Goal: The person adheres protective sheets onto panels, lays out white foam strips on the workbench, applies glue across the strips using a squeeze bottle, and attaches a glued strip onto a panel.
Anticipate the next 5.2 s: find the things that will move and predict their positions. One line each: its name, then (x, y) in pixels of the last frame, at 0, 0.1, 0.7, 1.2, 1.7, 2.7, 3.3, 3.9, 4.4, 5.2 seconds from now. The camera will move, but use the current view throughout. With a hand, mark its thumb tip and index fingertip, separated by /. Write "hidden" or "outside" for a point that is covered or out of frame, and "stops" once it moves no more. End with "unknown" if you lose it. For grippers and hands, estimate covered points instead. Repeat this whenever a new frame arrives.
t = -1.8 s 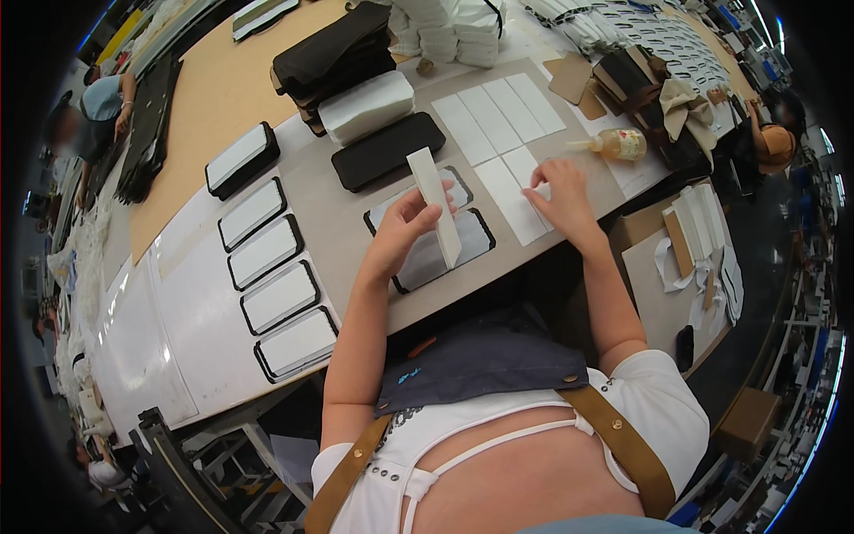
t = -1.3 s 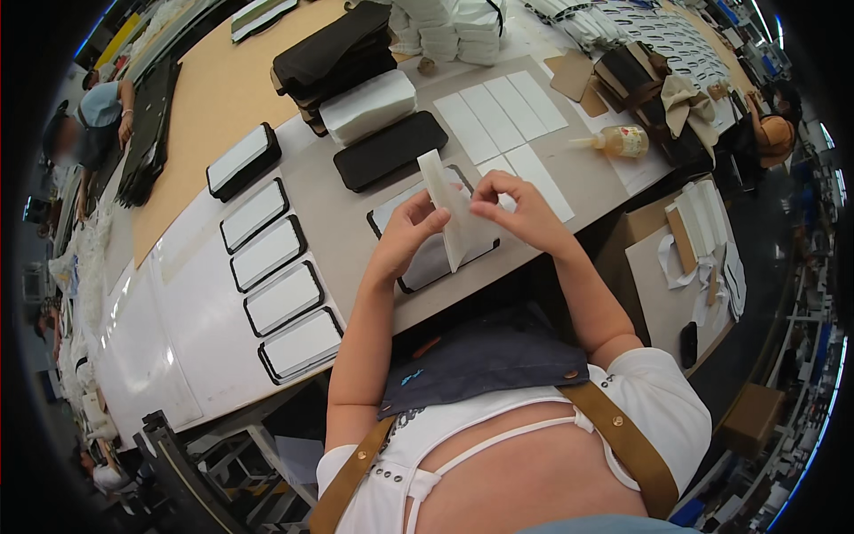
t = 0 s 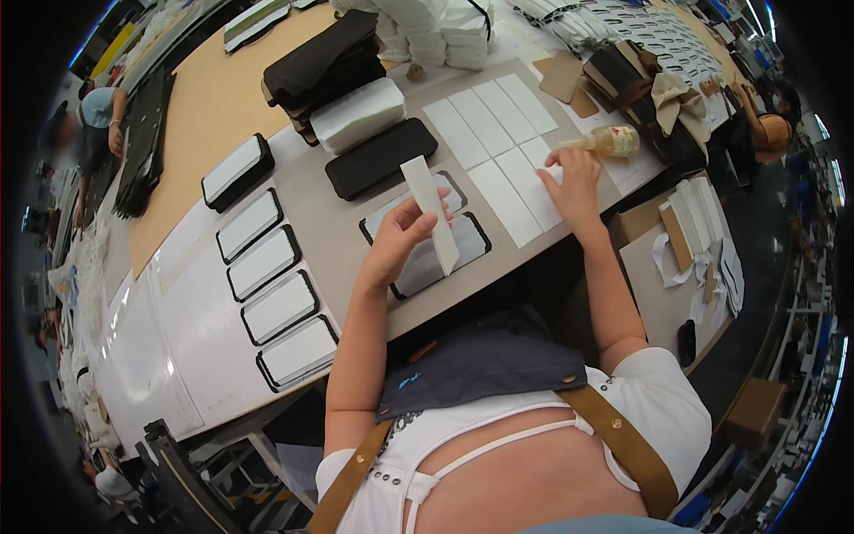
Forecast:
white foam strip: hidden hidden (511, 165) (556, 166) (592, 183) (574, 166) (574, 165) (571, 164) (569, 164) (577, 166)
right hand: (538, 175)/(550, 171) (486, 202)/(501, 194) (529, 168)/(528, 172) (573, 160)/(570, 162) (604, 177)/(602, 178) (586, 164)/(592, 165) (585, 163)/(591, 164) (584, 168)/(577, 156) (583, 171)/(573, 157) (517, 213)/(518, 198)

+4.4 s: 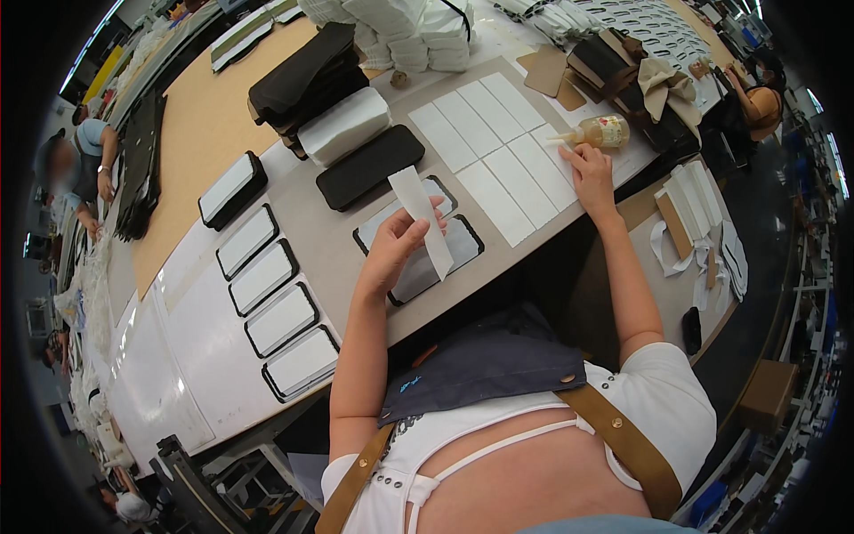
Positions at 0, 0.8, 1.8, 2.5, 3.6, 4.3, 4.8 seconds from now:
squeeze bottle of amber glue: (602, 131) (602, 131) (602, 131) (602, 131) (609, 121) (580, 118) (553, 112)
thin stack of white foam strips: (421, 219) (417, 215) (720, 199) (709, 192) hidden hidden hidden
right hand: (574, 165)/(562, 151) (506, 213)/(507, 197) (719, 210)/(722, 194) (633, 131)/(630, 134) (637, 108)/(620, 104) (605, 104)/(591, 96) (563, 98)/(563, 80)

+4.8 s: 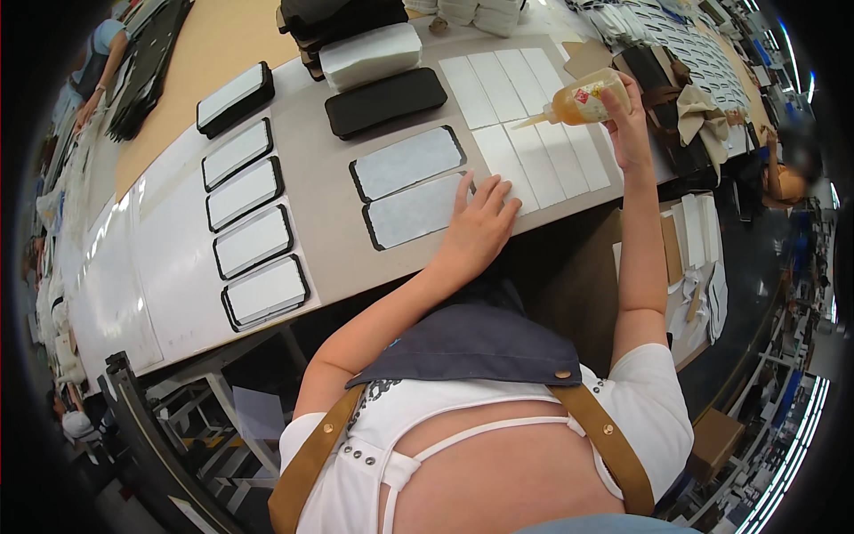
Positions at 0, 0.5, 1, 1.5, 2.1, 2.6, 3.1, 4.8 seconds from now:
squeeze bottle of amber glue: (587, 100) (554, 90) (539, 88) (538, 88) (546, 107) (564, 142) (589, 105) (591, 145)
left hand: (510, 217)/(515, 206) (513, 223)/(515, 215) (515, 223)/(514, 217) (514, 222)/(513, 216) (506, 212)/(506, 210) (481, 200)/(485, 202) (482, 200)/(485, 202) unknown
right hand: (604, 89)/(606, 73) (570, 74)/(566, 66) (548, 74)/(548, 64) (548, 74)/(548, 62) (556, 91)/(551, 79) (575, 127)/(567, 112) (617, 95)/(601, 84) (602, 129)/(594, 112)

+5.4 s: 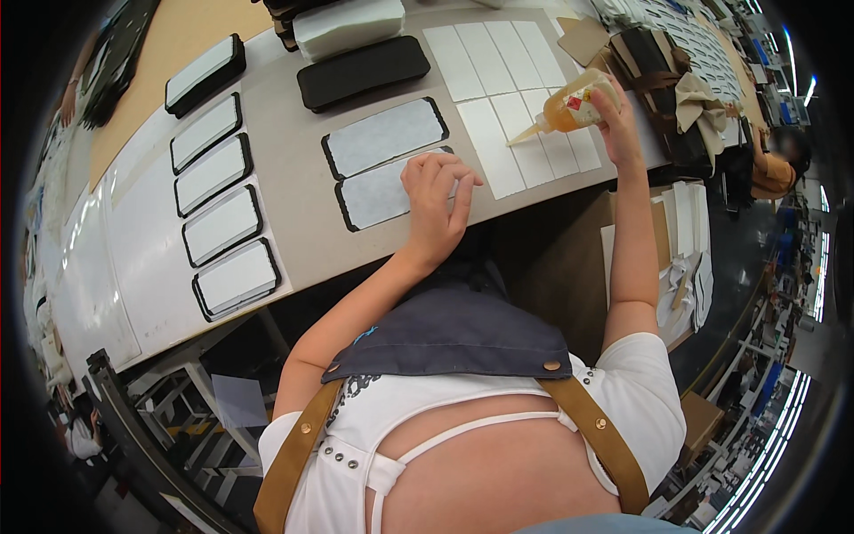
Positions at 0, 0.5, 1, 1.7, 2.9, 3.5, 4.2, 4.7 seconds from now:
squeeze bottle of amber glue: (575, 104) (596, 123) (565, 69) (577, 95) (587, 70) (603, 110) (597, 73) (597, 80)
right hand: (596, 89)/(589, 75) (616, 108)/(598, 94) (585, 58)/(581, 46) (593, 80)/(587, 66) (600, 59)/(598, 50) (616, 96)/(610, 81) (618, 64)/(611, 54) (612, 69)/(607, 58)

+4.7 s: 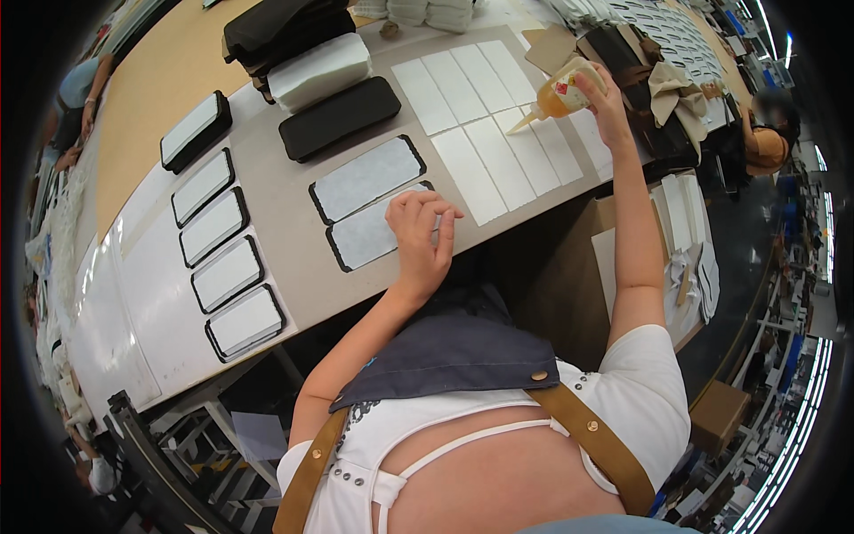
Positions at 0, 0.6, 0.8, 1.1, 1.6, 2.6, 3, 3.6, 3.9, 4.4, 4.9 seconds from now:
squeeze bottle of amber glue: (567, 89) (586, 132) (595, 138) (592, 88) (586, 87) (617, 120) (591, 85) (599, 102) (611, 123) (630, 111) (604, 86)
right hand: (579, 76)/(575, 65) (596, 115)/(588, 102) (610, 116)/(598, 105) (612, 78)/(606, 69) (598, 73)/(595, 65) (632, 110)/(622, 99) (609, 77)/(606, 67) (613, 89)/(608, 80) (622, 109)/(616, 97) (653, 104)/(641, 94) (619, 77)/(621, 70)

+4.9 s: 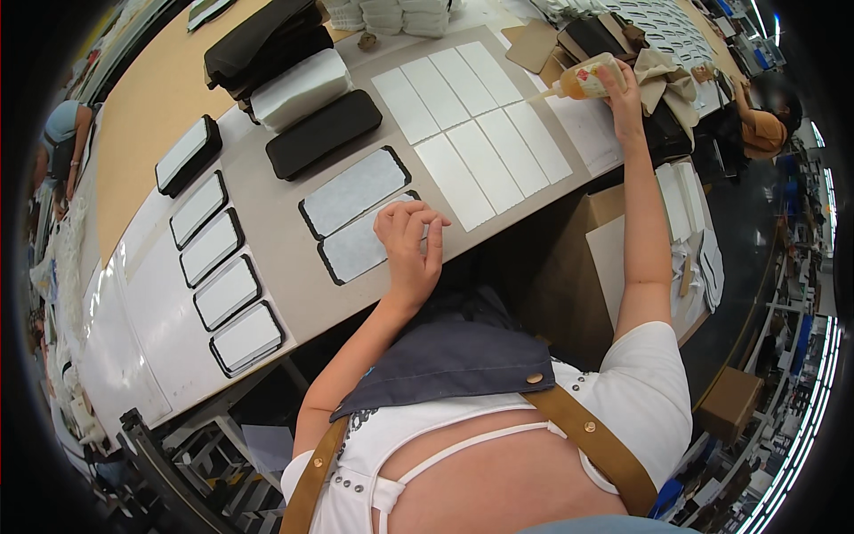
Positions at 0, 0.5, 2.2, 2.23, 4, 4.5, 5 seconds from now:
squeeze bottle of amber glue: (588, 79) (604, 95) (623, 200) (623, 201) (566, 234) (582, 201) (596, 126)
right hand: (602, 68)/(604, 60) (614, 82)/(615, 73) (647, 201)/(654, 198) (646, 201)/(653, 198) (583, 234)/(601, 219) (615, 203)/(596, 186) (606, 121)/(620, 125)

